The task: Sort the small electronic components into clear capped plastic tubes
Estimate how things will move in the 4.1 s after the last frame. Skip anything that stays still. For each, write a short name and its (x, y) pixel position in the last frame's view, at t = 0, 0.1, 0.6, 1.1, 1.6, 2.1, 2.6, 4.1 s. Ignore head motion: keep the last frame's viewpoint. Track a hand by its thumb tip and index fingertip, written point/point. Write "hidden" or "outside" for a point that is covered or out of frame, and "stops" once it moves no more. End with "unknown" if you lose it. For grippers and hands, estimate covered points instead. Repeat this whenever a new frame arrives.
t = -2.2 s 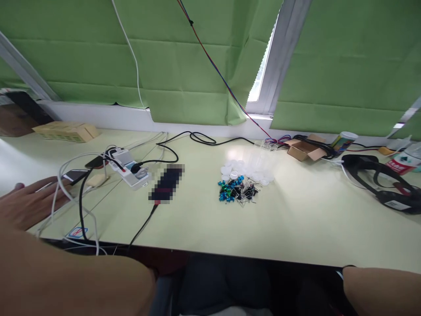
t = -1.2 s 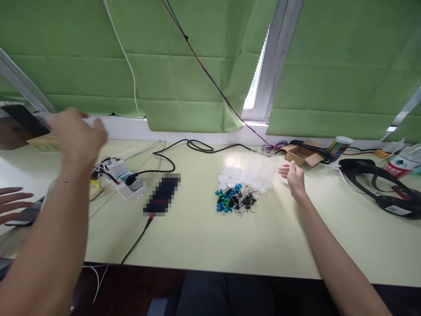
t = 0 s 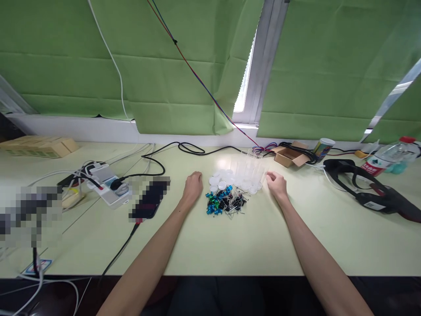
left hand: (198, 177)/(204, 179) (198, 177)/(204, 178) (200, 177)/(205, 179) (209, 174)/(211, 171) (217, 183)/(218, 185) (225, 194)/(225, 196) (227, 196)/(228, 199) (225, 193)/(226, 194)
right hand: (268, 176)/(264, 174) (268, 177)/(264, 174) (266, 179)/(262, 174) (279, 167)/(276, 164) (232, 185)/(229, 187) (230, 189)/(226, 190) (232, 190)/(227, 191) (232, 193)/(225, 193)

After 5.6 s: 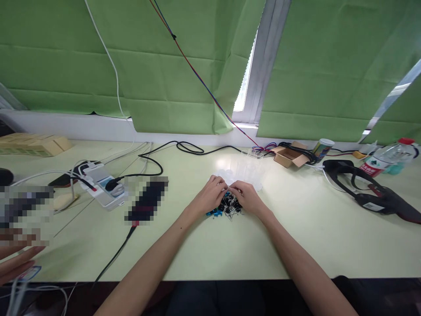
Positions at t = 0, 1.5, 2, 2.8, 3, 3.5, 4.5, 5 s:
left hand: (226, 190)/(228, 194) (225, 185)/(228, 184) (228, 186)/(226, 181) (229, 187)/(226, 189) (229, 187)/(226, 189) (227, 188)/(226, 182) (209, 176)/(209, 174) (211, 177)/(211, 175)
right hand: (230, 188)/(230, 194) (231, 186)/(231, 192) (232, 185)/(231, 191) (232, 185)/(231, 191) (232, 185)/(231, 191) (231, 186)/(230, 192) (232, 187)/(227, 183) (232, 187)/(227, 184)

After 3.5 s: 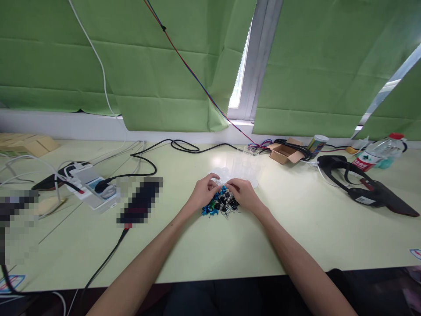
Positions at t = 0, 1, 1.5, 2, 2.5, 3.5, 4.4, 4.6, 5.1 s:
left hand: (223, 186)/(221, 181) (204, 175)/(205, 172) (206, 175)/(206, 174) (215, 182)/(217, 181) (215, 182)/(216, 186) (221, 180)/(220, 181) (211, 201)/(208, 202) (209, 202)/(207, 203) (207, 200)/(205, 202)
right hand: (227, 185)/(225, 190) (228, 186)/(223, 181) (228, 186)/(223, 183) (223, 177)/(224, 184) (221, 184)/(220, 190) (219, 187)/(223, 192) (224, 181)/(226, 189) stops

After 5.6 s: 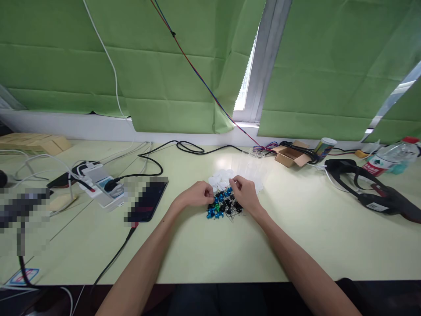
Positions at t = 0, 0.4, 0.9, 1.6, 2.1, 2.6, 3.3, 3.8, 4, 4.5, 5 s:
small green electronic component: hidden hidden (221, 190) (224, 185) (223, 185) (225, 185) (229, 184) (226, 182) (224, 182) (219, 178) hidden
left hand: (213, 201)/(211, 204) (215, 199)/(213, 202) (219, 192)/(215, 195) (225, 183)/(221, 187) (223, 184)/(220, 189) (227, 191)/(227, 194) (229, 190)/(228, 187) (226, 180)/(227, 182) (224, 179)/(224, 182) (220, 175)/(216, 178) (219, 175)/(218, 180)
right hand: (230, 179)/(232, 189) (225, 184)/(227, 192) (224, 186)/(226, 193) (225, 187)/(228, 193) (232, 181)/(232, 189) (227, 187)/(224, 190) (230, 185)/(228, 185) (226, 187)/(223, 181) (224, 187)/(223, 180) (231, 181)/(227, 184) (236, 187)/(232, 191)

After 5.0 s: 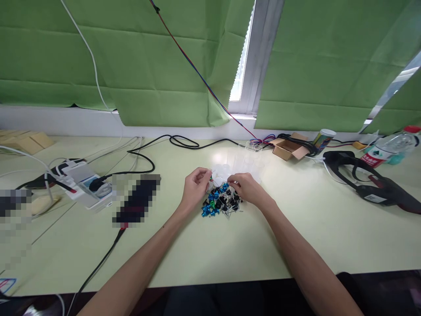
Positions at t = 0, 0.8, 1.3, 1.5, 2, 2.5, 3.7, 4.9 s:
small component with long wire leads: hidden hidden hidden hidden hidden hidden (229, 177) (222, 172)
left hand: (213, 171)/(213, 176) (216, 173)/(215, 177) (217, 174)/(217, 178) (218, 174)/(217, 179) (217, 174)/(217, 179) (218, 174)/(217, 179) (220, 176)/(217, 181) (227, 186)/(226, 187)
right hand: (231, 183)/(228, 187) (237, 183)/(229, 185) (238, 185)/(229, 183) (238, 189)/(229, 185) (237, 191)/(229, 186) (237, 184)/(230, 184) (232, 175)/(230, 175) (231, 171)/(231, 169)

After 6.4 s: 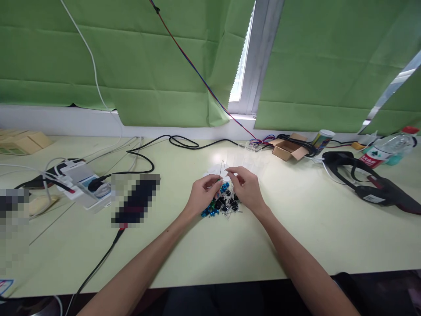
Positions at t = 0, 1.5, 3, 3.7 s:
small component with long wire leads: (222, 168) (225, 173) (230, 173) (226, 169)
left hand: (224, 182)/(224, 181) (225, 182)/(225, 188) (230, 183)/(230, 189) (228, 179)/(228, 185)
right hand: (230, 173)/(224, 173) (234, 187)/(229, 180) (239, 186)/(236, 190) (243, 186)/(242, 192)

